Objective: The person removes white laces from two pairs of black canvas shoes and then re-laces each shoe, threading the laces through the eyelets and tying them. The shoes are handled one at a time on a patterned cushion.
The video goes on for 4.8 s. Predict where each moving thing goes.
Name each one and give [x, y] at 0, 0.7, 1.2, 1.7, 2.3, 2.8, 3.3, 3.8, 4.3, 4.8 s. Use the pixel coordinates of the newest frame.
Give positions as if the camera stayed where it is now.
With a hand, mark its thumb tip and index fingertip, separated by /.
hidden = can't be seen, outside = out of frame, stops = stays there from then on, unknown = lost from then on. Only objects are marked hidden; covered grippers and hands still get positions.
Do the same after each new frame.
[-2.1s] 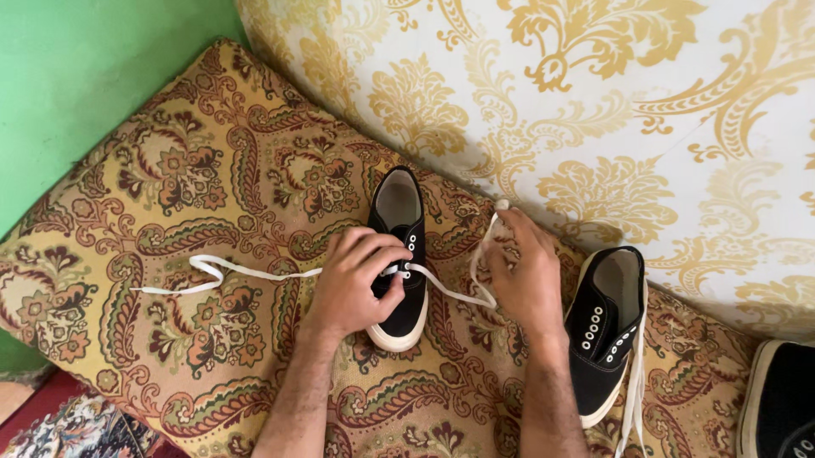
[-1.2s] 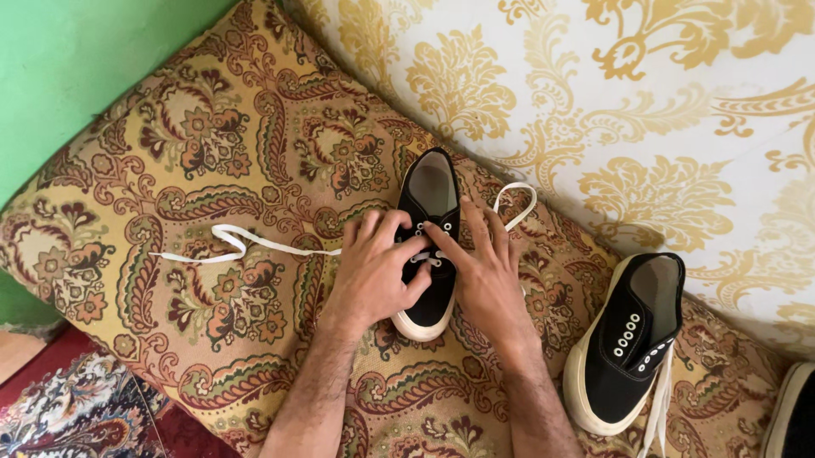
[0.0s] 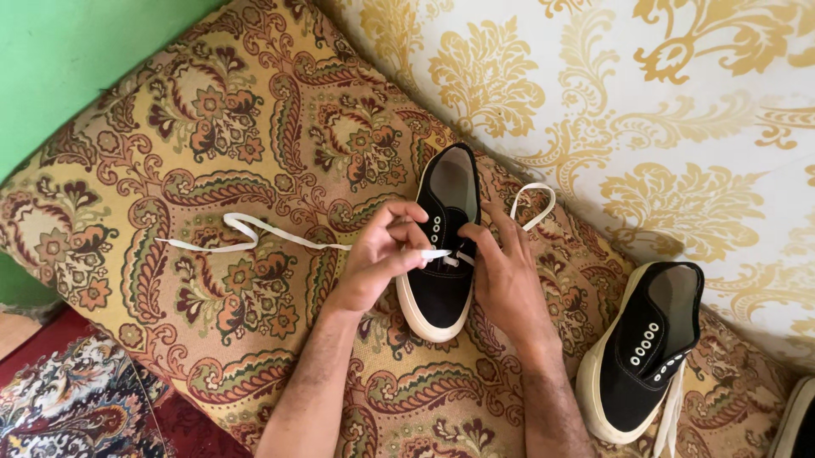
black low-top canvas shoe: [443, 242] [441, 241] [441, 250] [441, 250] [443, 257] [421, 304] [421, 304] [421, 304] [421, 304] [436, 289]
white shoelace: [434, 254] [415, 232] [433, 249] [434, 240] [418, 265] [405, 282] [375, 284] [330, 320] [344, 299] [291, 297]
left hand: [418, 258]/[420, 220] [344, 256]/[377, 215] [440, 269]/[436, 227] [443, 260]/[433, 252] [408, 299]/[416, 241] [366, 279]/[380, 261] [401, 302]/[389, 245] [354, 274]/[355, 254] [316, 282]/[312, 261] [412, 336]/[418, 267]
right hand: [484, 255]/[465, 229] [452, 253]/[455, 240] [457, 250]/[457, 244] [450, 247]/[454, 234] [460, 256]/[440, 239] [429, 262]/[405, 242] [387, 288]/[357, 254] [320, 340]/[295, 297] [387, 305]/[374, 271] [453, 287]/[451, 267]

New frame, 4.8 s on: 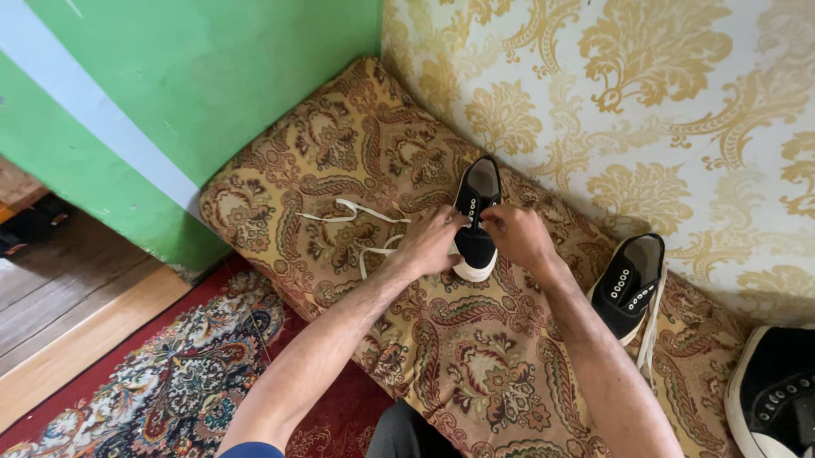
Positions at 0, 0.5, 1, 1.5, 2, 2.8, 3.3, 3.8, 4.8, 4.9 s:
black low-top canvas shoe: [476, 219] [480, 213] [481, 213] [482, 215] [483, 217] [483, 240] stops
white shoelace: [382, 237] [393, 232] [407, 228] [498, 218] [512, 209] [525, 204] [505, 213] [520, 192] [583, 227] [583, 232]
left hand: [460, 263]/[463, 218] [455, 270]/[480, 204] [455, 275]/[480, 210] [458, 267]/[488, 208] [475, 264]/[493, 222] [497, 215]/[494, 220] [504, 195]/[518, 194] [540, 184]/[548, 186] [504, 253]/[499, 241] [503, 248]/[494, 247]
right hand: [486, 224]/[485, 213] [481, 231]/[484, 222] [492, 228]/[496, 225] [518, 211]/[518, 211] [546, 197]/[541, 197] [596, 184]/[591, 182] [520, 232]/[534, 187] [521, 203]/[526, 209] [617, 218]/[609, 203] [621, 226]/[612, 208]

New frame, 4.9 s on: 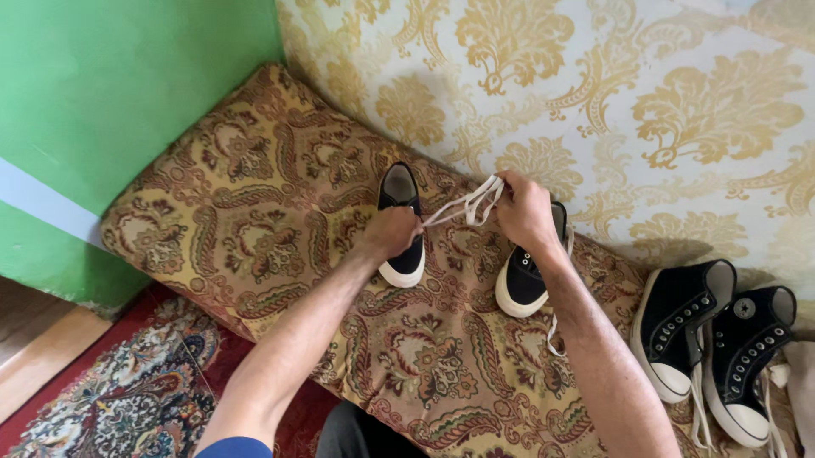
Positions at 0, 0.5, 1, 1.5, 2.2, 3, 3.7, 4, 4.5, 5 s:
black low-top canvas shoe: [401, 224] [408, 239] [408, 239] [399, 265] outside stops
white shoelace: [474, 204] [483, 208] [486, 201] [477, 215] [460, 215] [453, 216] [483, 221] [434, 260] [394, 288] [406, 276]
left hand: [419, 231]/[413, 232] [450, 197]/[451, 198] [482, 177]/[477, 177] [411, 241]/[406, 228] [402, 294]/[402, 285] [441, 307]/[446, 279] [381, 263]/[385, 276] [380, 241]/[389, 262] [392, 212]/[415, 224] [390, 199]/[421, 203]
right hand: [503, 194]/[494, 180] [509, 205]/[500, 191] [504, 191]/[493, 184] [505, 172]/[486, 172] [501, 165]/[480, 171] [491, 169]/[472, 172] [542, 175]/[524, 182] [482, 244]/[472, 237] [426, 282]/[422, 277] [412, 275]/[412, 272]

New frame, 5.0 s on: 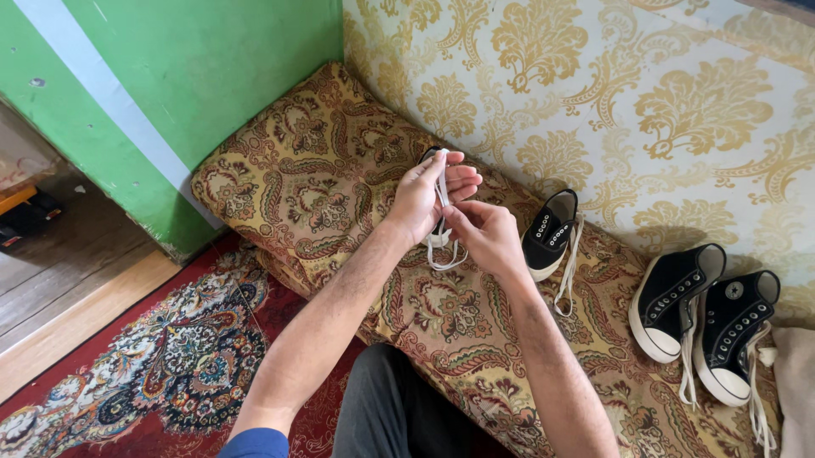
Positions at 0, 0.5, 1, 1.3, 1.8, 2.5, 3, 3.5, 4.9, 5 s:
white shoelace: [443, 216] [438, 206] [433, 205] [426, 202] [420, 218] [441, 194] [416, 204] [432, 224] [458, 203] [464, 198]
left hand: [436, 153]/[460, 159] [419, 138]/[444, 139] [413, 128]/[432, 128] [401, 119]/[422, 120] [401, 109]/[420, 117] [418, 124]/[437, 136] [437, 115]/[435, 138] [463, 177]/[443, 191] [469, 139]/[478, 134] [461, 145]/[456, 134]
right hand: [449, 213]/[448, 214] [445, 222]/[444, 223] [434, 231]/[430, 233] [433, 233]/[427, 235] [429, 239]/[420, 244] [446, 211]/[442, 231] [461, 268]/[444, 263] [452, 221]/[471, 175] [439, 216]/[444, 236] [454, 214]/[462, 237]

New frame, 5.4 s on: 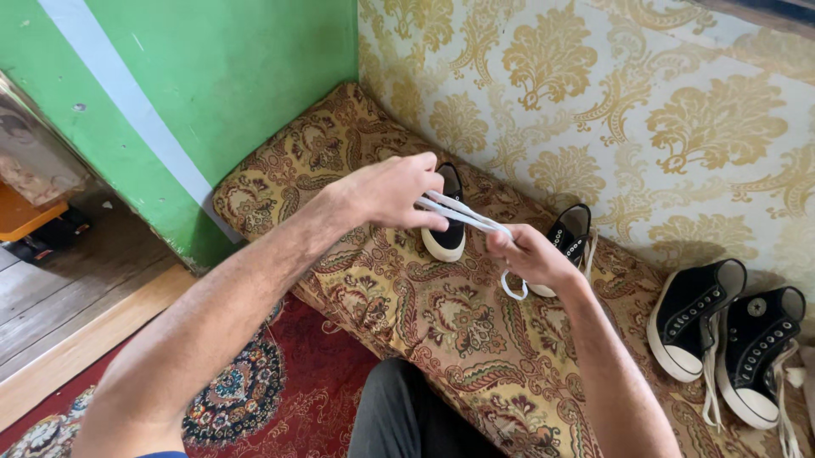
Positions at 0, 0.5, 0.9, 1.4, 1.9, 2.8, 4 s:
white shoelace: [471, 219] [473, 211] [479, 245] [501, 229] [508, 234] [513, 221] [458, 244]
left hand: [439, 227]/[426, 203] [444, 237]/[447, 217] [470, 222]/[470, 184] [501, 243]/[505, 222] [494, 239]/[483, 243] [485, 223]/[487, 236] [453, 188]/[473, 199]
right hand: [492, 234]/[504, 256] [506, 191]/[523, 226] [488, 211]/[502, 226] [497, 226]/[500, 241] [516, 216]/[532, 237] [536, 216]/[538, 235] [503, 269]/[495, 249]

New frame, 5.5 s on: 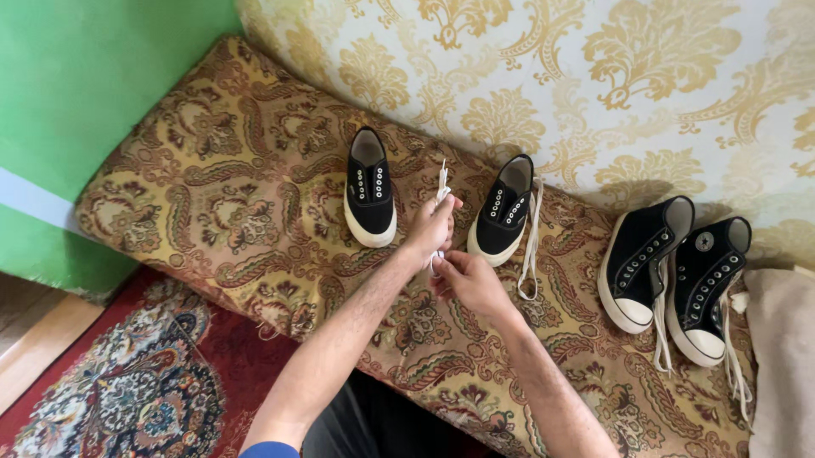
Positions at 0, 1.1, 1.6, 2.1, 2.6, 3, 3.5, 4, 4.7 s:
black low-top canvas shoe: [369, 187] [369, 187] [369, 187] [362, 183] [362, 183] [370, 177] [406, 167] [421, 169] [424, 173]
white shoelace: [441, 210] [464, 195] [442, 178] stops
left hand: [450, 197]/[457, 207] [476, 182]/[462, 168] [445, 174]/[433, 156] [373, 181]/[359, 160] [369, 194]/[340, 165] [376, 187]/[350, 155] [410, 176]/[388, 144] [421, 179]/[406, 149] [423, 182]/[409, 154]
right hand: [437, 258]/[433, 275] [482, 223]/[481, 216] [451, 204]/[453, 194] [384, 201]/[387, 163] [367, 206]/[367, 165] [372, 194]/[387, 164] [404, 183]/[423, 153] [419, 182]/[440, 161] [421, 182]/[439, 153]

